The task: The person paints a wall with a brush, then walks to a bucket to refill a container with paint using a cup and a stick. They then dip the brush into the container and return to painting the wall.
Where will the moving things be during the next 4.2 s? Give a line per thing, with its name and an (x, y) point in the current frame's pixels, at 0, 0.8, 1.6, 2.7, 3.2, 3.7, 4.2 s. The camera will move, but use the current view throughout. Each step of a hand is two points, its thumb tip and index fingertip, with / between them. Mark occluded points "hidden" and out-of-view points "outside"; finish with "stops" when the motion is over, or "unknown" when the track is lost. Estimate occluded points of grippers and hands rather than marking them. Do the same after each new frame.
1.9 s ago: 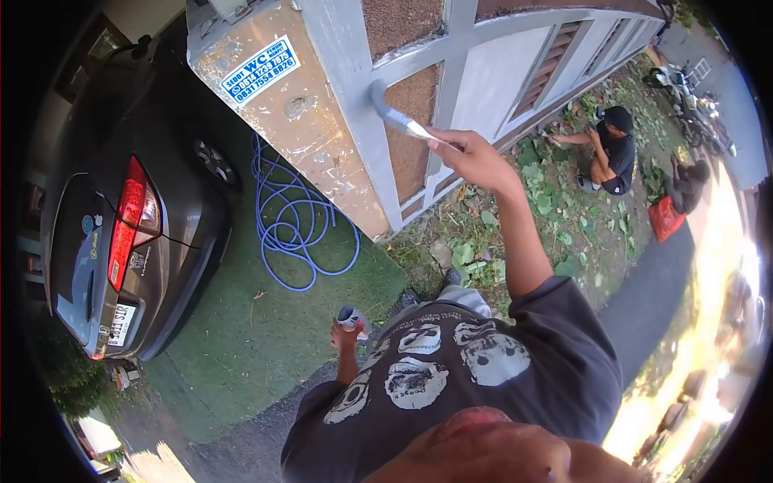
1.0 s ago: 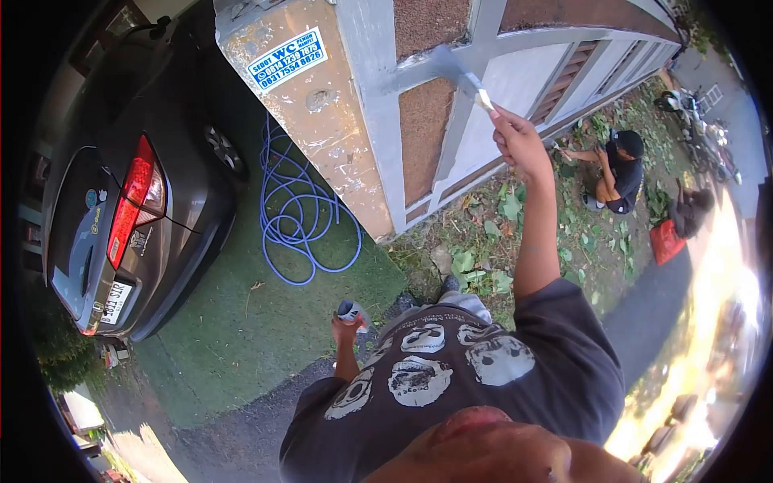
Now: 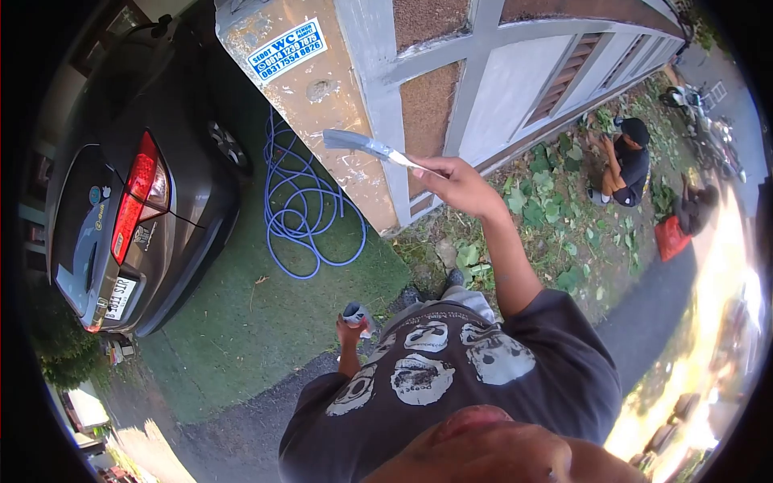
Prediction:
paintbrush with pale handle: (386, 152) (418, 52) outside (409, 113) (416, 98) (417, 212) (432, 87)
small plastic paint container: (355, 316) (351, 316) (355, 322) (357, 332) (361, 333) (374, 353) (374, 364)
left hand: (368, 324)/(337, 312) (365, 324)/(335, 314) (368, 329)/(339, 319) (369, 339)/(338, 330) (375, 338)/(342, 330) (388, 358)/(352, 349) (390, 370)/(357, 364)
right hand: (422, 164)/(413, 148) (460, 106)/(453, 66) (447, 23)/outside (423, 154)/(419, 129) (431, 135)/(426, 108) (422, 222)/(418, 210) (431, 125)/(434, 100)

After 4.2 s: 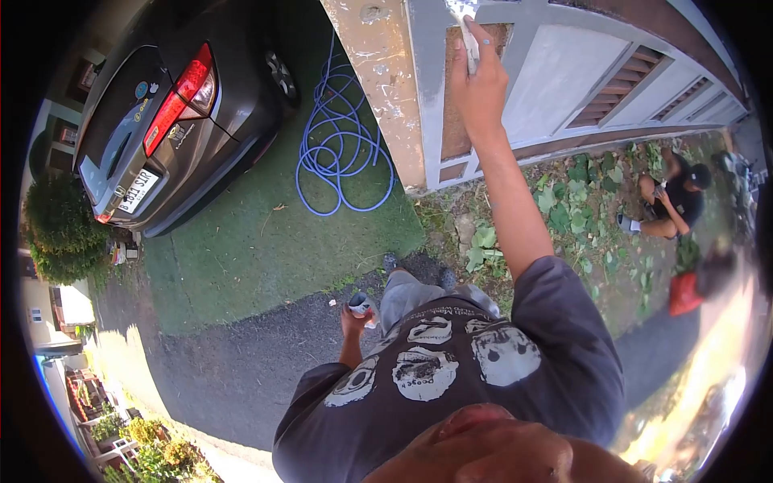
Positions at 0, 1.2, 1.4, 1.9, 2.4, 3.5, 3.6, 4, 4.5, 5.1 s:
paintbrush with pale handle: (464, 14) (437, 128) (448, 36) (447, 156) (443, 111) (472, 83) (468, 83) (444, 111) (439, 149) (447, 128)
small plastic paint container: (360, 305) (359, 302) (358, 301) (359, 292) (361, 302) (357, 306) (360, 308) (357, 309) (353, 311) (345, 318)
left hand: (374, 315)/(344, 301) (373, 313)/(344, 298) (372, 310)/(344, 296) (373, 298)/(342, 287) (376, 310)/(347, 296) (371, 313)/(346, 301) (373, 316)/(344, 302) (371, 316)/(340, 303) (367, 316)/(338, 304) (359, 326)/(328, 315)
right hand: (459, 46)/(464, 24) (442, 147)/(443, 136) (451, 73)/(454, 52) (449, 168)/(449, 155) (447, 137)/(448, 127) (460, 113)/(468, 98) (465, 113)/(473, 98) (445, 137)/(448, 123) (441, 165)/(442, 157) (446, 153)/(450, 142)

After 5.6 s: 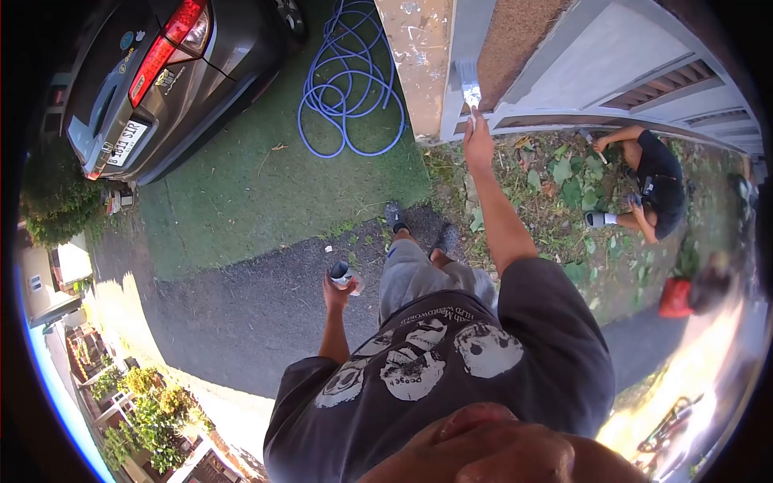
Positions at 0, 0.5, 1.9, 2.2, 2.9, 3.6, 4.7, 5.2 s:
paintbrush with pale handle: (471, 94) (466, 102) (523, 233) (502, 227) (510, 223) (522, 231) (551, 241) (571, 234)
small plastic paint container: (342, 275) (343, 273) (458, 193) (478, 211) (486, 212) (494, 207) (495, 202) (489, 202)
left hand: (356, 285)/(324, 268) (356, 284)/(324, 266) (449, 210)/(437, 158) (458, 222)/(461, 176) (472, 227)/(475, 178) (479, 223)/(475, 170) (476, 215)/(483, 169) (477, 221)/(465, 163)
right hand: (471, 120)/(478, 110) (465, 125)/(469, 115) (549, 259)/(555, 240) (517, 246)/(517, 230) (506, 227)/(508, 216) (532, 245)/(532, 230) (564, 251)/(560, 259) (600, 255)/(599, 249)

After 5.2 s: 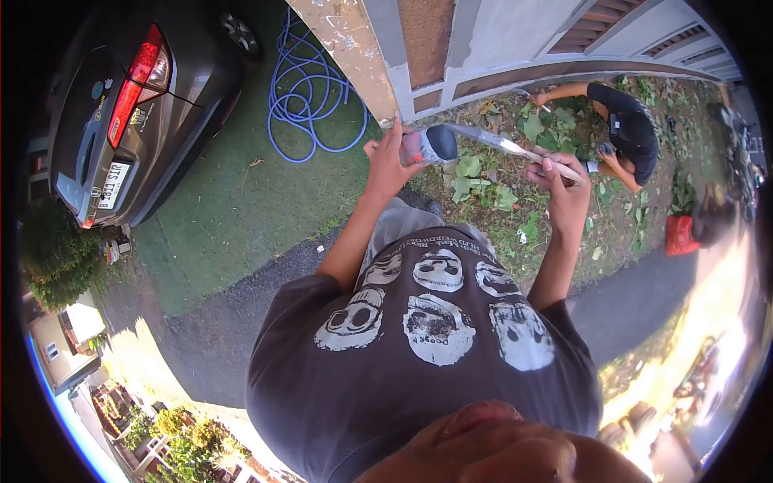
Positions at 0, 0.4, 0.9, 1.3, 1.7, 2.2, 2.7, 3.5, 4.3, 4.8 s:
paintbrush with pale handle: (508, 146) (496, 153) (509, 148) (529, 129) (519, 150) (518, 18) hidden hidden hidden hidden
small plastic paint container: (430, 145) (433, 148) (423, 142) (385, 143) (351, 172) (335, 218) (324, 199) (325, 197) (324, 206) (323, 204)
left hand: (425, 167)/(395, 113) (428, 171)/(399, 114) (421, 166)/(389, 112) (391, 166)/(347, 124) (360, 189)/(318, 163) (345, 228)/(313, 214) (334, 211)/(313, 197) (335, 206)/(309, 197) stops
right hand: (547, 159)/(545, 155) (526, 163)/(527, 155) (532, 154)/(526, 147) (549, 116)/(550, 120) (516, 153)/(524, 157) (539, 29)/(543, 33) unknown

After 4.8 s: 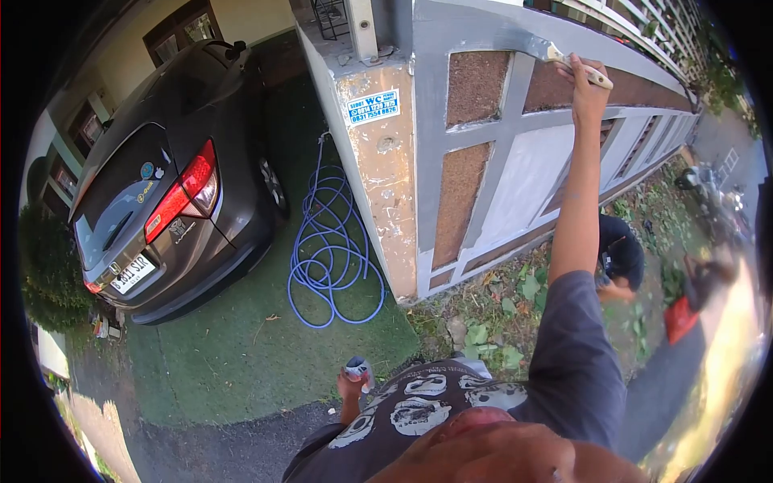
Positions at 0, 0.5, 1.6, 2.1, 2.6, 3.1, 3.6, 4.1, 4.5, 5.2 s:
paintbrush with pale handle: (557, 56) (507, 54) (469, 98) (489, 112) (533, 66) (615, 86) (522, 80) (586, 66) (533, 45) (518, 45)
small plastic paint container: (356, 371) (362, 368) (357, 371) (359, 370) (369, 370) (391, 372) (403, 363) (408, 369) (408, 364) (409, 372)
left hand: (370, 377)/(342, 367) (374, 376)/(347, 362) (368, 377)/(340, 364) (370, 377)/(343, 364) (379, 378)/(362, 368) (405, 379)/(388, 370) (418, 370)/(386, 360) (423, 376)/(390, 368) (423, 371)/(390, 362) (423, 377)/(391, 371)
right hand: (572, 56)/(574, 62) (530, 66)/(536, 70) (490, 98)/(493, 99) (509, 110)/(513, 113) (560, 72)/(561, 77) (613, 82)/(613, 88) (519, 83)/(526, 83) (581, 64)/(586, 68) (537, 47)/(540, 49) (524, 51)/(535, 48)

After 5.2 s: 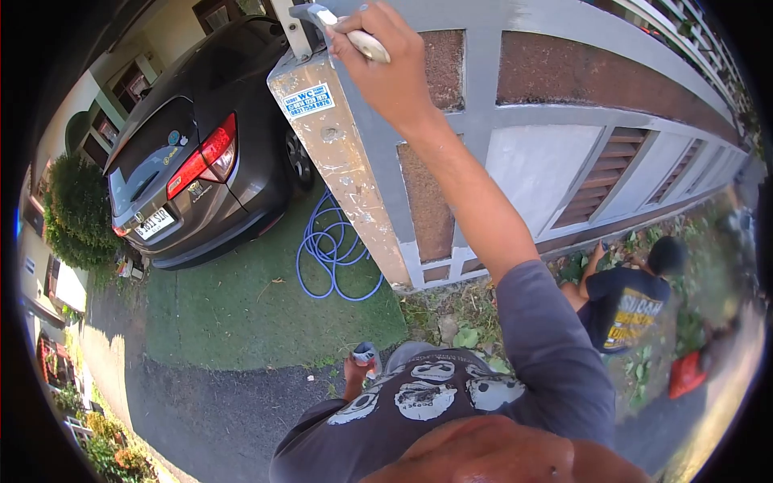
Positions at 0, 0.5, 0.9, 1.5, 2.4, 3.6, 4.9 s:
paintbrush with pale handle: (336, 27) (603, 46) (498, 25) (522, 25) (503, 269) (598, 155) (659, 84)
small plastic paint container: (365, 356) (363, 364) (364, 351) (365, 361) (346, 367) (357, 354) (399, 349)
left hand: (376, 365)/(349, 351) (374, 372)/(349, 358) (374, 362)/(349, 345) (374, 367)/(351, 356) (357, 375)/(337, 364) (385, 328)/(360, 316) (410, 358)/(382, 342)
right hand: (354, 29)/(363, 20) (602, 41)/(606, 48) (520, 27)/(524, 31) (539, 35)/(542, 42) (520, 290)/(510, 285) (591, 181)/(596, 190) (663, 93)/(669, 98)

